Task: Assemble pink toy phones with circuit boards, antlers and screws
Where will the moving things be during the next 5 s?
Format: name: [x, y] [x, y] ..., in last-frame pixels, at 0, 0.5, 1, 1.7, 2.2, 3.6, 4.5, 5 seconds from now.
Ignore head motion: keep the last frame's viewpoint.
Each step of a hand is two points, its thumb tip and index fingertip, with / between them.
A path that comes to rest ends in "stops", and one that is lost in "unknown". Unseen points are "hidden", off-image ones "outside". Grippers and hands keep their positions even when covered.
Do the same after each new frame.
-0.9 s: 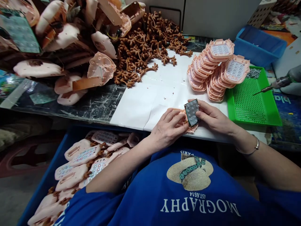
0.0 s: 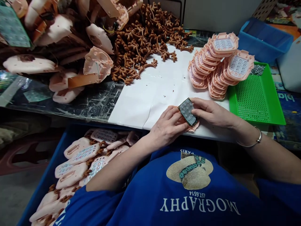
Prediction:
green circuit board: [188, 112] [184, 114] [181, 121] [183, 121] [183, 121] [191, 118] [210, 120] [210, 120]
pink toy phone back shell: [188, 122] [180, 122] [180, 124] [182, 124] [182, 124] [194, 120] [211, 122] [211, 122]
left hand: [185, 129]/[190, 124] [174, 128]/[173, 111] [181, 132]/[174, 104] [183, 134]/[176, 106] [184, 134]/[176, 105] [190, 129]/[194, 123] [204, 128]/[206, 129] [205, 127]/[207, 128]
right hand: [191, 111]/[181, 106] [186, 112]/[184, 111] [187, 127]/[180, 116] [189, 126]/[182, 117] [189, 127]/[182, 116] outside [296, 66]/[293, 59] [291, 69]/[293, 65]

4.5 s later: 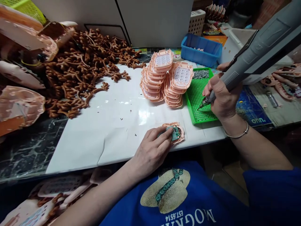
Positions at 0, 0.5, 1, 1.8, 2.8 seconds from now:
gray electric screwdriver: [256, 53] [260, 54] [262, 48] [229, 81] [273, 46]
left hand: [169, 143]/[172, 144] [170, 142]/[172, 143] [171, 142]/[173, 142] [174, 142]/[172, 144] [165, 143]/[171, 138]
right hand: [214, 74]/[214, 67] [211, 78]/[214, 73] [217, 72]/[228, 59] [176, 109]/[184, 85] [220, 73]/[233, 61]

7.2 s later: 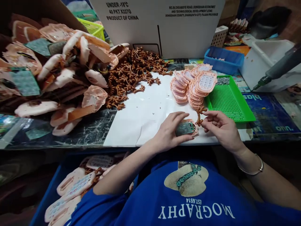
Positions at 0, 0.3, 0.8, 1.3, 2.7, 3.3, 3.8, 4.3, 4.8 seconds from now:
green circuit board: [185, 128] [187, 127] [187, 129] [187, 129] [187, 128] [186, 129] [174, 114] hidden hidden
pink toy phone back shell: [187, 130] [188, 129] [188, 130] [188, 130] [189, 129] [188, 130] [179, 114] [178, 105] [179, 107]
pink front shell with keypad: [206, 82] [206, 82] [206, 82] [206, 82] [206, 82] [206, 82] [206, 82] [208, 72] [205, 76]
brown plastic antlers: [200, 117] [195, 122] [192, 124] [192, 123] [193, 124] [193, 123] [183, 100] [180, 99] [176, 98]
left hand: [191, 134]/[190, 115] [185, 134]/[188, 125] [185, 134]/[188, 125] [185, 134]/[188, 126] [185, 135]/[186, 126] [186, 135]/[186, 126] [179, 124]/[172, 104] [177, 105]/[181, 98] [177, 107]/[185, 103]
right hand: [201, 123]/[202, 115] [198, 128]/[198, 122] [196, 129]/[194, 123] [194, 127]/[190, 122] [195, 122]/[191, 121] [191, 124]/[190, 124] [185, 127]/[189, 107] [202, 79]/[219, 56] [196, 81]/[212, 70]

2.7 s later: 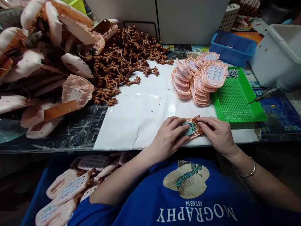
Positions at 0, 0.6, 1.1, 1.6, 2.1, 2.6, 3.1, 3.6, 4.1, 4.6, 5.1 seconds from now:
green circuit board: [190, 128] [190, 129] [178, 114] hidden hidden hidden hidden hidden hidden hidden hidden
pink toy phone back shell: [192, 129] [191, 130] [182, 114] [181, 102] [183, 105] [184, 109] [191, 125] [197, 131] [196, 133] [190, 134] [188, 131]
pink front shell with keypad: [215, 75] [215, 75] [215, 75] [220, 62] [212, 68] [197, 103] [205, 125] [209, 130] [202, 138] [198, 140] [196, 137]
brown plastic antlers: [198, 124] [197, 122] [190, 98] [186, 97] [182, 95] [178, 94] [187, 111] [193, 117] [189, 130] [183, 133] [182, 128]
left hand: [189, 137]/[191, 127] [190, 137]/[191, 127] [185, 127]/[176, 102] [183, 104]/[186, 94] [183, 107]/[191, 101] [180, 110]/[191, 99] [195, 134]/[198, 114] [211, 147]/[209, 115] [199, 147]/[201, 129] [192, 146]/[193, 132] [192, 139]/[191, 128]
right hand: [200, 122]/[196, 121] [196, 124]/[193, 123] [191, 130]/[196, 106] [212, 71]/[236, 42] [203, 74]/[221, 60] [193, 121]/[197, 89] [201, 141]/[203, 112] [206, 147]/[208, 119] [205, 145]/[202, 126] [196, 138]/[194, 131] [196, 133]/[192, 129]

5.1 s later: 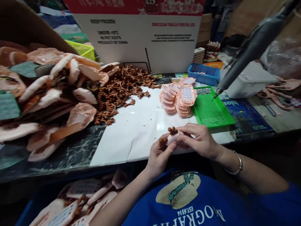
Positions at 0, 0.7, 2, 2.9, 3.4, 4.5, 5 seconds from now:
pink toy phone back shell: [175, 139] [177, 145] [193, 142] stops
brown plastic antlers: [167, 136] [168, 126] [194, 123] [193, 123] [192, 123] [194, 123] [190, 123]
gray electric screwdriver: [252, 50] [252, 50] [246, 74] [247, 88] hidden [251, 72] [231, 83]
left hand: [176, 144]/[176, 136] [173, 137]/[174, 132] [196, 130]/[195, 130] [197, 130]/[193, 127] [197, 130]/[193, 128] [197, 133]/[193, 128] [196, 133]/[193, 129]
right hand: [177, 138]/[175, 135] [225, 118]/[237, 102] [218, 91]/[219, 87] [222, 105]/[222, 91] unknown

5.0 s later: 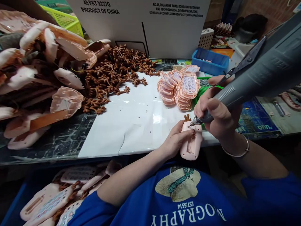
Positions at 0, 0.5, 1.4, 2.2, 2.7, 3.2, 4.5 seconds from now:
pink toy phone back shell: [191, 141] [191, 142] [181, 125] [180, 122] stops
brown plastic antlers: [189, 118] [189, 118] [175, 105] [171, 106] [172, 106] [174, 105] [170, 107]
gray electric screwdriver: [261, 69] [259, 56] [257, 68] [258, 90] [258, 79] [272, 63] [233, 102]
left hand: [195, 131]/[192, 125] [195, 131]/[192, 126] [185, 128]/[184, 118] [184, 122]/[181, 112] [185, 122]/[182, 112] [186, 120]/[183, 113] [186, 123]/[182, 113]
right hand: [205, 103]/[208, 84] [203, 102]/[201, 89] [215, 89]/[221, 82] [215, 113]/[217, 94] [202, 116]/[202, 105] [222, 87]/[228, 81] [189, 124]/[187, 103]

